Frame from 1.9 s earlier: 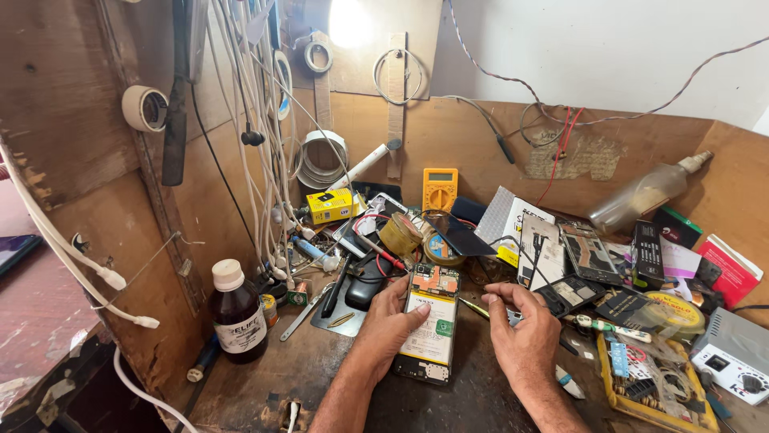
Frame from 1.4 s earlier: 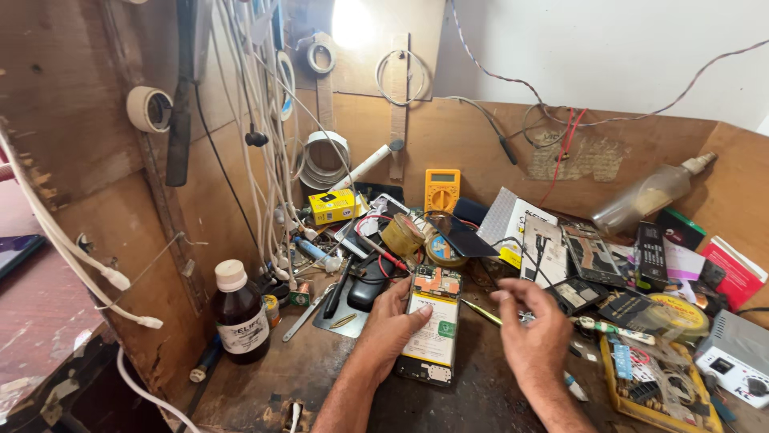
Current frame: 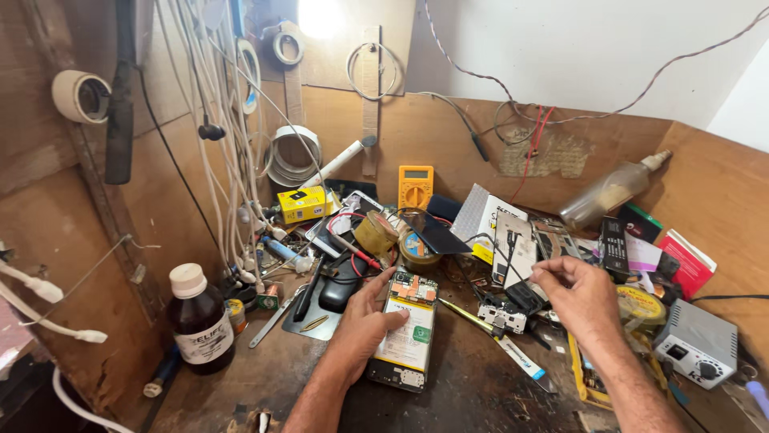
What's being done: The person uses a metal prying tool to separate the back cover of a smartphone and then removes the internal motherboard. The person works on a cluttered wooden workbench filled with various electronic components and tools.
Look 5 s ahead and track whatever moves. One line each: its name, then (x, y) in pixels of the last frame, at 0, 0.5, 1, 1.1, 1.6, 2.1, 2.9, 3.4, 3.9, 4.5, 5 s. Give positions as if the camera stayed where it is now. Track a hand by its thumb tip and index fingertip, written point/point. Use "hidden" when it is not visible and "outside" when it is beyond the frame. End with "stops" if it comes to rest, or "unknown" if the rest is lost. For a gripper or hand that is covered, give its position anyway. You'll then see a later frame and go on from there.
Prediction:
black tweezers: (537, 337) (537, 337) (547, 315) (579, 303) (567, 311) (565, 295) (496, 280) stops
right hand: (535, 277)/(538, 275) (536, 343)/(553, 338) (544, 342)/(560, 340) (549, 338)/(562, 336) (596, 286)/(600, 275) (552, 308)/(560, 311) (489, 282)/(489, 276) (474, 285)/(476, 278) (476, 288)/(476, 281) (483, 288)/(480, 281) (484, 287)/(481, 281)

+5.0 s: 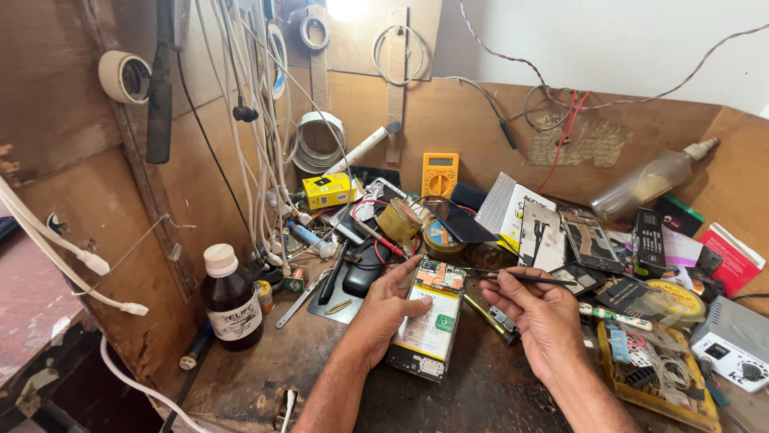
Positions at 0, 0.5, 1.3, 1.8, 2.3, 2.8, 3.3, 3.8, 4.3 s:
flat metal prying tool with blue-white handle: (550, 353) (550, 353) (550, 353) (550, 353) (550, 353) (552, 363) (626, 360) (489, 262) (489, 271)
black tweezers: (521, 277) (520, 276) (575, 256) hidden hidden hidden (573, 341) stops
right hand: (508, 278)/(504, 273) (510, 277)/(509, 270) (564, 285)/(577, 283) (594, 360)/(627, 363) (543, 317)/(556, 316) (527, 344)/(555, 347) (590, 345)/(597, 336) (488, 262)/(483, 256) (469, 278)/(470, 267)

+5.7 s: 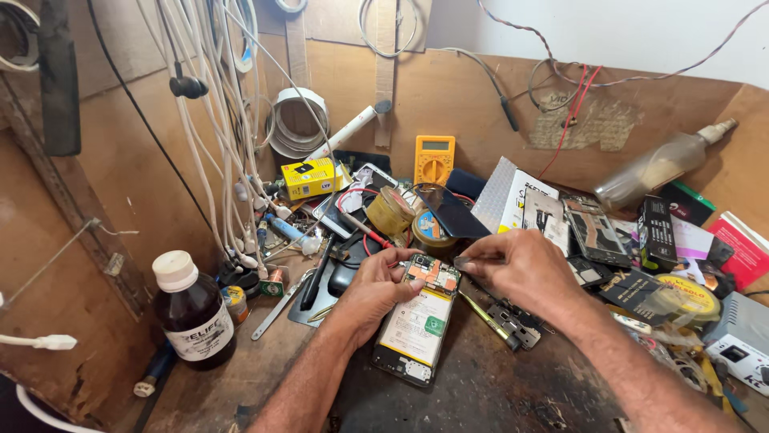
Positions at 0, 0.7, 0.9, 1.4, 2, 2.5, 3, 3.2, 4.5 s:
opened smartphone with exposed battery: (417, 321) (419, 323) (418, 323) (419, 324) (421, 322) (418, 323) (419, 318) (417, 317) (444, 211)
phone motherboard with copper foil: (433, 275) (439, 274) (440, 274) (441, 274) (441, 278) (438, 282) (485, 266) (481, 286) (419, 349)
flat metal prying tool with blue-white handle: (483, 265) (507, 281) (509, 283) (503, 288) (497, 286) (484, 265) (552, 259) (549, 280) (478, 320)
left hand: (423, 283)/(419, 255) (424, 284)/(426, 254) (425, 283)/(428, 254) (426, 287)/(429, 247) (428, 288)/(433, 253) (427, 288)/(435, 254) (419, 286)/(415, 240) (418, 288)/(414, 241) (437, 179)/(419, 176)
right hand: (466, 270)/(467, 262) (482, 268)/(474, 266) (483, 269)/(473, 267) (486, 270)/(473, 268) (474, 267)/(466, 271) (449, 294)/(462, 273) (501, 273)/(507, 265) (503, 290)/(511, 283) (436, 340)/(444, 326)

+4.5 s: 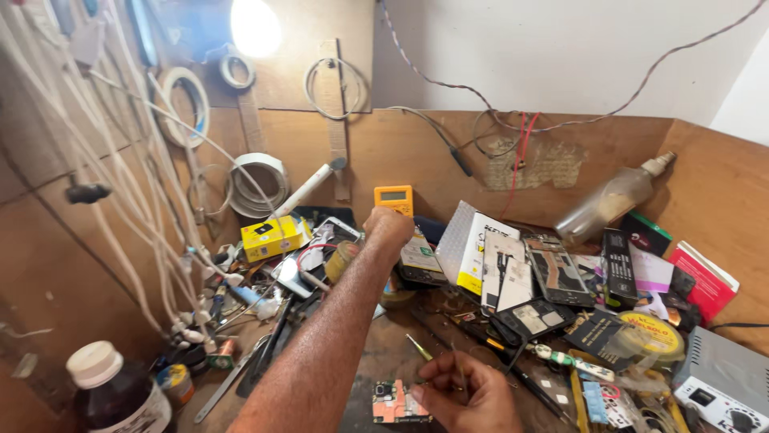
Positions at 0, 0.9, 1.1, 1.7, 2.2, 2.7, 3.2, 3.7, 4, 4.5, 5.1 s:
opened smartphone with exposed battery: (419, 253) (452, 258) stops
phone motherboard with copper foil: (400, 403) (397, 416) (399, 407) (421, 365) (423, 350) (414, 335) (412, 334) (420, 335) stops
flat metal prying tool with blue-white handle: (459, 367) (450, 386) (460, 381) (493, 363) (494, 347) (468, 337) (477, 343) stops
left hand: (410, 222)/(393, 220) (446, 232)/(431, 225) (450, 232)/(433, 223) (413, 262)/(421, 250) (402, 347)/(407, 324) (392, 339)/(397, 315) (388, 326)/(404, 328) (391, 330)/(398, 331) (392, 330)/(400, 329) (392, 331)/(403, 328) (402, 343)/(405, 331)
right hand: (418, 392)/(425, 376) (406, 404)/(415, 390) (411, 398)/(418, 385) (444, 361)/(451, 356) (452, 340)/(454, 335) (439, 360)/(441, 323) (439, 345)/(439, 341) (454, 331)/(446, 344) (447, 341)/(443, 333) stops

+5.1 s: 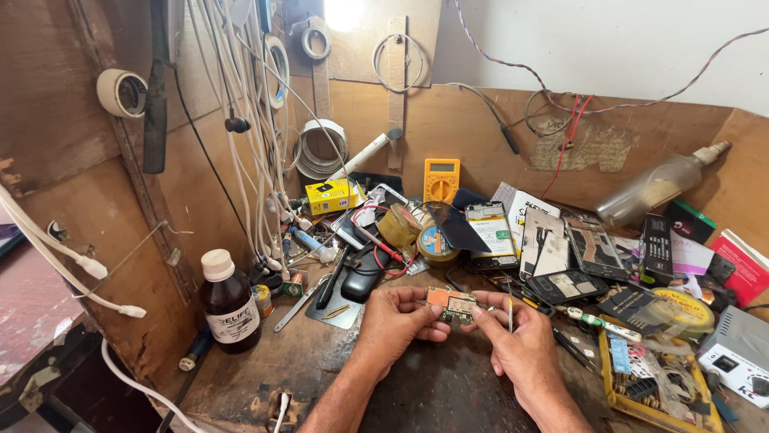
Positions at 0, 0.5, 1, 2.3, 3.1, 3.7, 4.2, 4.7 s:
phone motherboard with copper foil: (452, 306) (451, 304) (455, 298) (449, 304) (451, 302) (452, 297) (442, 319) (445, 315)
left hand: (437, 305)/(439, 297) (437, 305)/(438, 296) (420, 280)/(436, 288) (431, 308)/(432, 274) (428, 311)/(434, 273) (424, 288)/(435, 281) (423, 303)/(419, 266) (421, 301)/(422, 270)

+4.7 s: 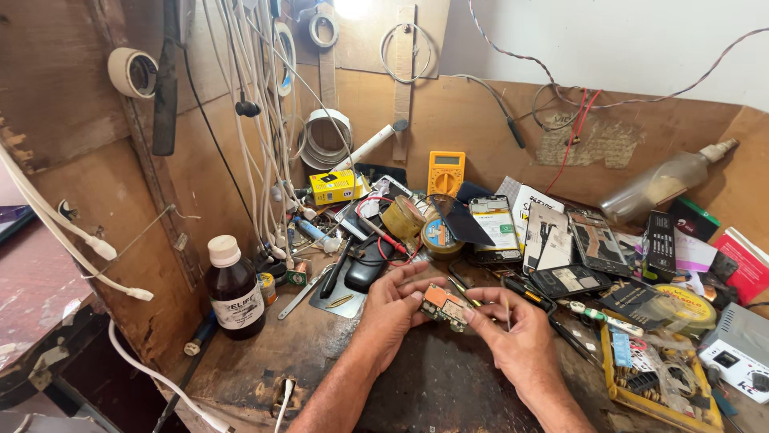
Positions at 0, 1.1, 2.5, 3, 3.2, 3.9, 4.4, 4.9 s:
phone motherboard with copper foil: (446, 308) (460, 309) (431, 276) (435, 275) stops
flat metal prying tool with blue-white handle: (507, 309) (518, 301) (480, 278) (467, 291) (474, 293) (477, 291) (491, 292) (492, 292)
left hand: (422, 294)/(424, 263) (446, 307)/(450, 284) (415, 275)/(417, 255) (417, 273)/(425, 261) (419, 277)/(429, 261) (439, 281)/(440, 257) (429, 275)/(435, 274) (428, 278)/(436, 273)
right hand: (465, 312)/(468, 298) (480, 297)/(486, 279) (459, 280)/(466, 265) (455, 291)/(458, 264) (458, 290)/(464, 266) (465, 289)/(465, 270) (458, 283)/(452, 293) (465, 279)/(459, 284)

